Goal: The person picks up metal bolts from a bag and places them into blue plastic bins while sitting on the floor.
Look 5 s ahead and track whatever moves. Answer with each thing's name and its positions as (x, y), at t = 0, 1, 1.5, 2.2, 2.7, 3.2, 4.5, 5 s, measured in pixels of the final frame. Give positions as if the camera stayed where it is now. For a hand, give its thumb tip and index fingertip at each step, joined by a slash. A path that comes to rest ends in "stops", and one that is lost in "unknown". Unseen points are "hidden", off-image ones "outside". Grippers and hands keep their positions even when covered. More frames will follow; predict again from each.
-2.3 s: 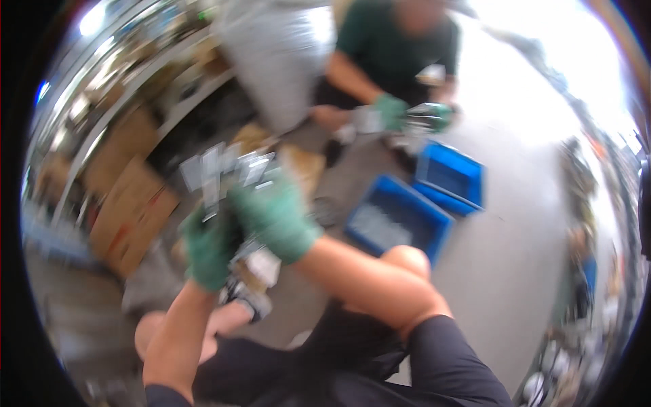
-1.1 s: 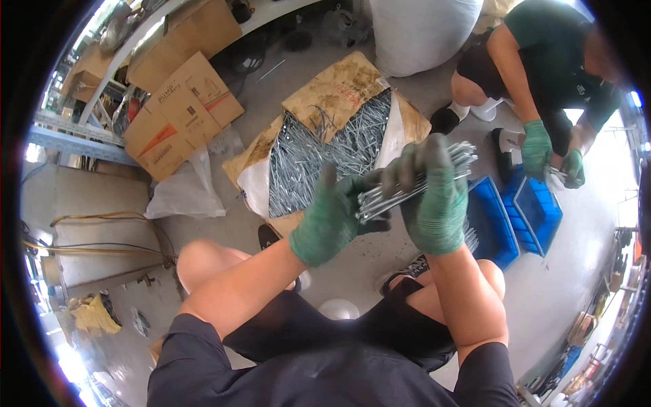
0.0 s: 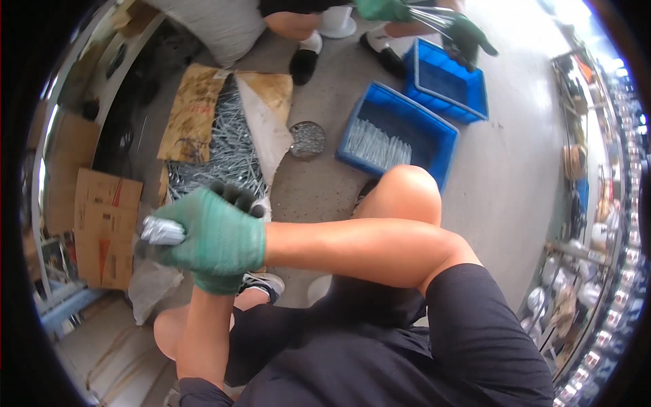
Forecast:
bundle of long silver bolts: (165, 231) (391, 174) (402, 175) hidden hidden hidden hidden hidden
left hand: (192, 191)/(223, 175) (235, 217)/(249, 219) (253, 240)/(261, 245) (270, 265)/(266, 252) (305, 287)/(297, 281) (288, 296)/(292, 287) (262, 282)/(270, 278) (270, 281)/(274, 276)
right hand: (147, 247)/(170, 248) (391, 173)/(397, 174) (401, 186)/(406, 189) (400, 176)/(392, 172) (343, 135)/(335, 132) (208, 179)/(205, 163) (200, 173)/(202, 170) (195, 180)/(204, 165)

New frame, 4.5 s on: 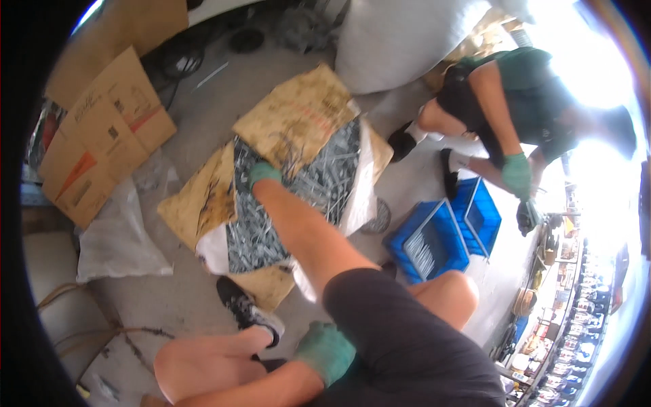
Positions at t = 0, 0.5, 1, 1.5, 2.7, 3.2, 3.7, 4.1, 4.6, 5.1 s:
bundle of long silver bolts: hidden (255, 167) (270, 168) (310, 146) (439, 258) (460, 249) (477, 253) (441, 279) (433, 294) (386, 292)
left hand: (341, 347)/(339, 343) (342, 346)/(342, 341) (336, 358)/(338, 346) (341, 355)/(349, 343) (408, 312)/(395, 307) (423, 298)/(413, 291) (397, 261)/(411, 260) (385, 268)/(399, 257) (392, 270)/(403, 252) (377, 279)/(395, 265)
right hand: (250, 174)/(251, 171) (248, 182)/(262, 170) (259, 184)/(262, 178) (287, 142)/(292, 166) (466, 202)/(455, 230) (475, 235)/(460, 259) (522, 273)/(478, 269) (451, 322)/(434, 301) (417, 334)/(411, 316) (377, 333)/(390, 332)

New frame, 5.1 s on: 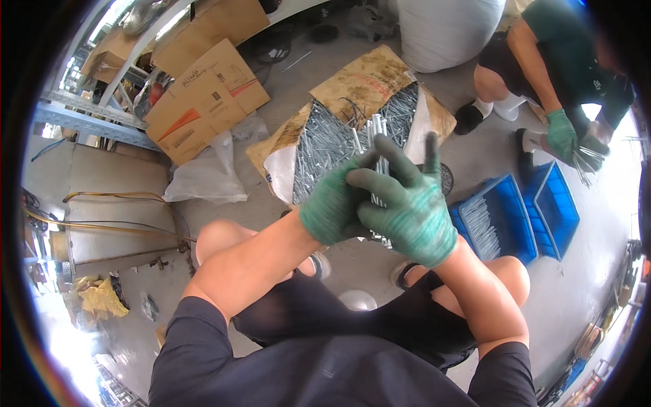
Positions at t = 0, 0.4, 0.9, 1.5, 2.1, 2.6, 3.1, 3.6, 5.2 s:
bundle of long silver bolts: (376, 173) (363, 175) (383, 188) (398, 197) (410, 195) (401, 209) (390, 208) (364, 180) (392, 207)
left hand: (363, 152)/(396, 159) (382, 175)/(384, 185) (395, 195)/(403, 198) (403, 213)/(405, 217) (398, 216)/(405, 217) (399, 222)/(405, 222) (394, 204)/(403, 203) (369, 168)/(387, 181) (397, 230)/(388, 235)
right hand: (369, 223)/(376, 219) (404, 188)/(403, 169) (417, 165)/(392, 158) (422, 168)/(391, 152) (438, 168)/(386, 151) (546, 121)/(527, 133) (402, 233)/(407, 223) (379, 238)/(383, 201) (428, 164)/(420, 176)

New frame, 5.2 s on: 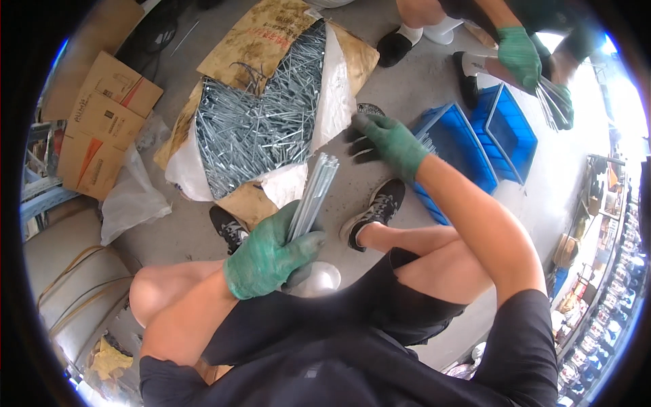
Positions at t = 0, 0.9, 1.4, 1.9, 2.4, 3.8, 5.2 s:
bundle of long silver bolts: (311, 201) (284, 164) (297, 161) (307, 177) (288, 190) (257, 195) (261, 198)
handful of small metal washers: hidden hidden (383, 119) (393, 121) (392, 186) (352, 184) hidden
left hand: (324, 236)/(317, 235) (292, 180)/(295, 196) (301, 183)/(307, 191) (310, 200)/(317, 204) (307, 226)/(313, 213) (280, 220)/(279, 203) (272, 222)/(280, 224)
right hand: (355, 118)/(347, 132) (374, 126)/(373, 123) (391, 109)/(382, 111) (397, 108)/(393, 111) (394, 146)/(382, 160) (350, 162)/(319, 155) (331, 180)/(313, 172)

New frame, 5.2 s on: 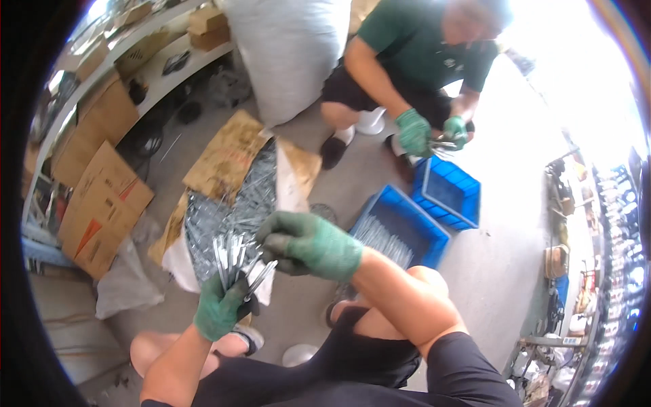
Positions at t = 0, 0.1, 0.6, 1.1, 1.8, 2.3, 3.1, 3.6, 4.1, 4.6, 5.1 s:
bundle of long silver bolts: (233, 265) (235, 264) (233, 264) (235, 264) (235, 264) (238, 269) (239, 267) (245, 271) (246, 272) (246, 272) (250, 276)
handful of small metal washers: hidden hidden hidden hidden hidden (283, 263) (294, 249) hidden hidden hidden hidden
left hand: (241, 279)/(246, 283) (245, 275)/(251, 286) (248, 281)/(248, 287) (244, 279)/(247, 282) (247, 282)/(249, 274) (250, 288)/(248, 283) (245, 285)/(253, 282) (253, 293)/(256, 286) (253, 291)/(257, 286) (250, 286)/(259, 289) (259, 287)/(262, 293)
right hand: (266, 241)/(259, 241) (271, 239)/(263, 242) (269, 247)/(258, 248) (277, 238)/(265, 241) (273, 243)/(259, 239) (275, 251)/(263, 253) (285, 234)/(271, 234) (278, 243)/(271, 243) (279, 234)/(271, 236) (275, 242)/(266, 238) (270, 252)/(270, 246)

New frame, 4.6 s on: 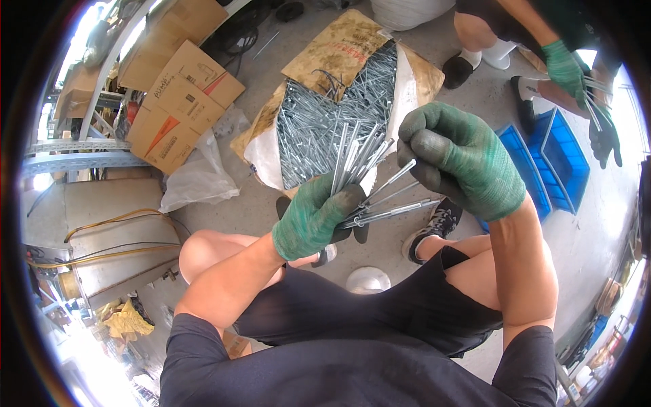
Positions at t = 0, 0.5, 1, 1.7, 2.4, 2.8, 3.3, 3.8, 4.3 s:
bundle of long silver bolts: (354, 173) (359, 180) (357, 181) (360, 184) (358, 179) (356, 172) (362, 180) (365, 186) (357, 188)
handful of small metal washers: hidden hidden (419, 159) (432, 166) (424, 133) (442, 155) hidden hidden hidden
left hand: (356, 193)/(364, 198) (367, 196)/(367, 204) (363, 201)/(364, 208) (363, 205)/(366, 215) (358, 198)/(364, 214) (358, 191)/(362, 209) (363, 198)/(363, 215) (370, 202)/(369, 209) (358, 208)/(364, 215)
right hand: (417, 137)/(399, 132) (408, 150)/(403, 144) (412, 165)/(400, 154) (423, 134)/(403, 139) (425, 134)/(407, 124) (430, 124)/(410, 123) (420, 135)/(407, 130) (414, 150)/(404, 145) (424, 166)/(414, 175)

